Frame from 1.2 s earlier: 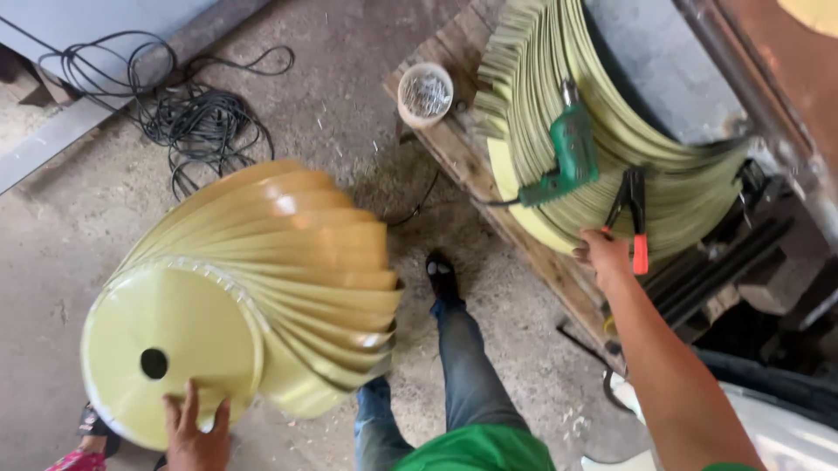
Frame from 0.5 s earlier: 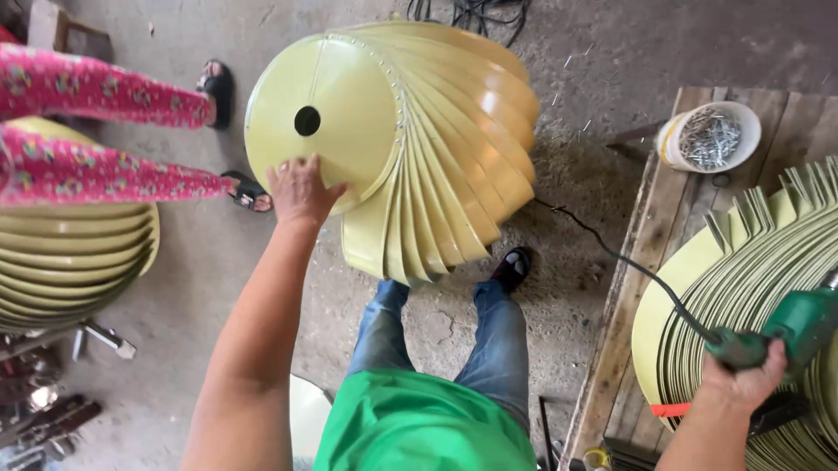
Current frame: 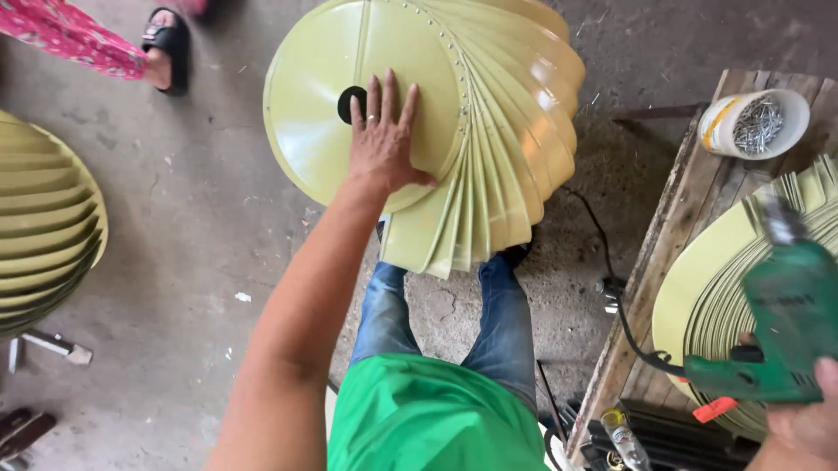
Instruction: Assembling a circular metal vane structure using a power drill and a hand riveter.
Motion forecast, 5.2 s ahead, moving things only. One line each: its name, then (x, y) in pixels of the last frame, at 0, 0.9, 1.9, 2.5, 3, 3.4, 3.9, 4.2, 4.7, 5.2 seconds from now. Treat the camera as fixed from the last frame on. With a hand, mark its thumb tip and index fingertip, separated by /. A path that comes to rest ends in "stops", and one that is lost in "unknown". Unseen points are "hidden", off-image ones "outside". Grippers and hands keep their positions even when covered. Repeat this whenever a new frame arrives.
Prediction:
green power drill: (790, 321) (470, 166) (431, 142) (426, 137) (422, 132) (418, 130) (422, 133) stops
yellow-green circular metal vane assembly: (426, 118) (389, 120) (389, 126) (391, 118) stops
right hand: (828, 363)/(798, 314) (489, 210)/(523, 165) (456, 183)/(486, 138) (454, 180)/(480, 135) (453, 177)/(476, 132) (446, 175)/(471, 130) (451, 178)/(474, 134) (454, 174)/(478, 134) (449, 181)/(479, 136) (448, 178)/(475, 135)

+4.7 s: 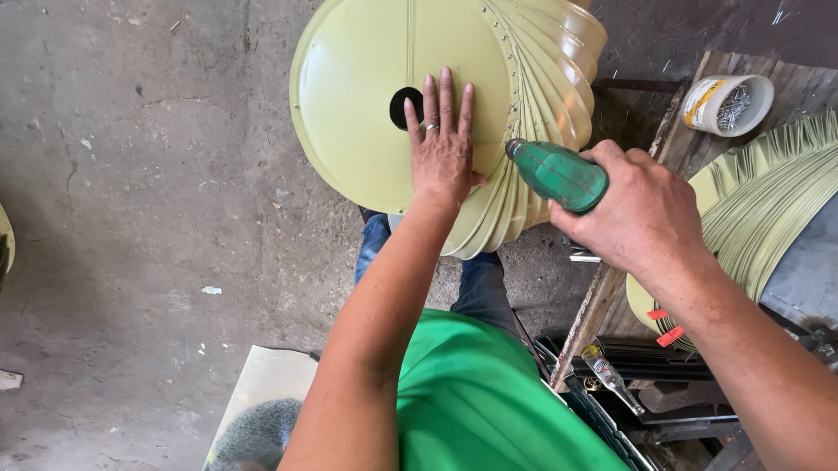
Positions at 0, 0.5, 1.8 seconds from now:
green power drill: (559, 175) (559, 176) (747, 271)
yellow-green circular metal vane assembly: (443, 107) (442, 109) (476, 102)
right hand: (554, 211)/(586, 163) (554, 209)/(583, 163) (776, 296)/(792, 280)

